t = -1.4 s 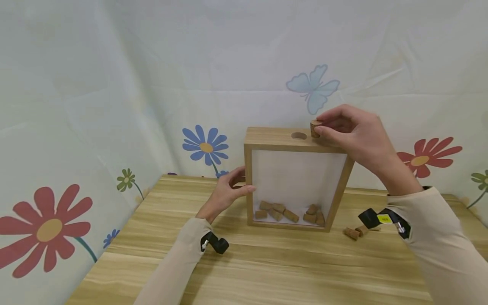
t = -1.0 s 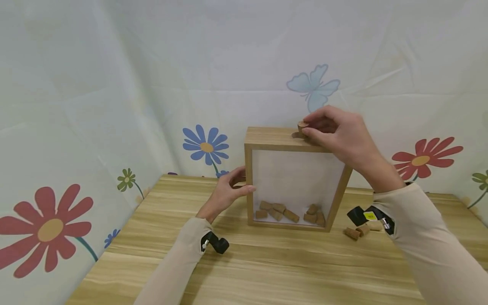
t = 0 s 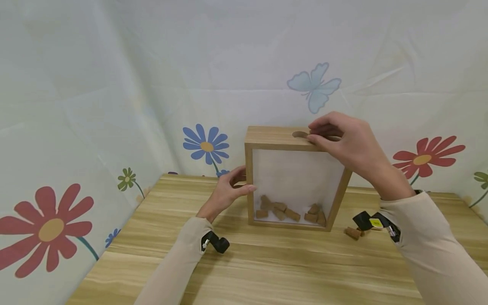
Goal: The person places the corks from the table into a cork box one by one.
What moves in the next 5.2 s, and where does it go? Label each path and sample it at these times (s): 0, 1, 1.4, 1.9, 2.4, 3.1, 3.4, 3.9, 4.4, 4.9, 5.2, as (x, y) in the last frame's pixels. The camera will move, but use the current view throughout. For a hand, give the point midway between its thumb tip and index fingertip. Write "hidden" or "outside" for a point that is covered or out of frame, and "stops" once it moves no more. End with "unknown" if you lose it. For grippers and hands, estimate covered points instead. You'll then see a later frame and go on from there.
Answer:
light tan cork: hidden (375, 226) (375, 226) (375, 226) (375, 226) (371, 221) (372, 216) (373, 205) (374, 186) (372, 145) (360, 129)
right hand: (304, 136) (363, 164) (366, 187) (366, 202) (363, 216) (361, 218) (362, 212) (362, 199) (368, 183) (367, 145) (356, 129)

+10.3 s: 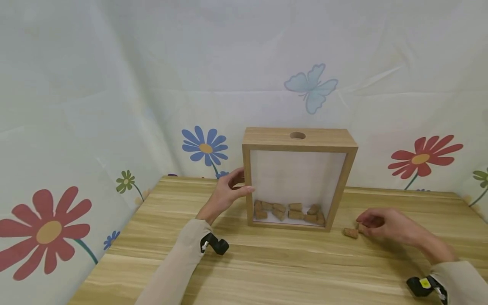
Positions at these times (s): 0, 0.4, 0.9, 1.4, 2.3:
brown cork: (361, 227) (363, 220) (366, 200) (367, 163) (337, 124)
right hand: (352, 225) (353, 217) (358, 197) (360, 163) (331, 124)

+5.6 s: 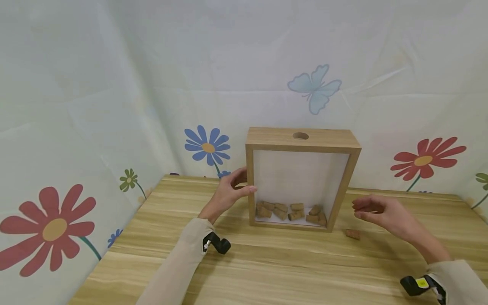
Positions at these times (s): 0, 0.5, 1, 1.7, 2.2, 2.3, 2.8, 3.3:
brown cork: (352, 234) (352, 234) (351, 233) (350, 230) (357, 210) (359, 203) (375, 151) (330, 126)
right hand: (347, 206) (344, 219) (343, 226) (343, 228) (350, 207) (353, 200) (369, 152) (327, 128)

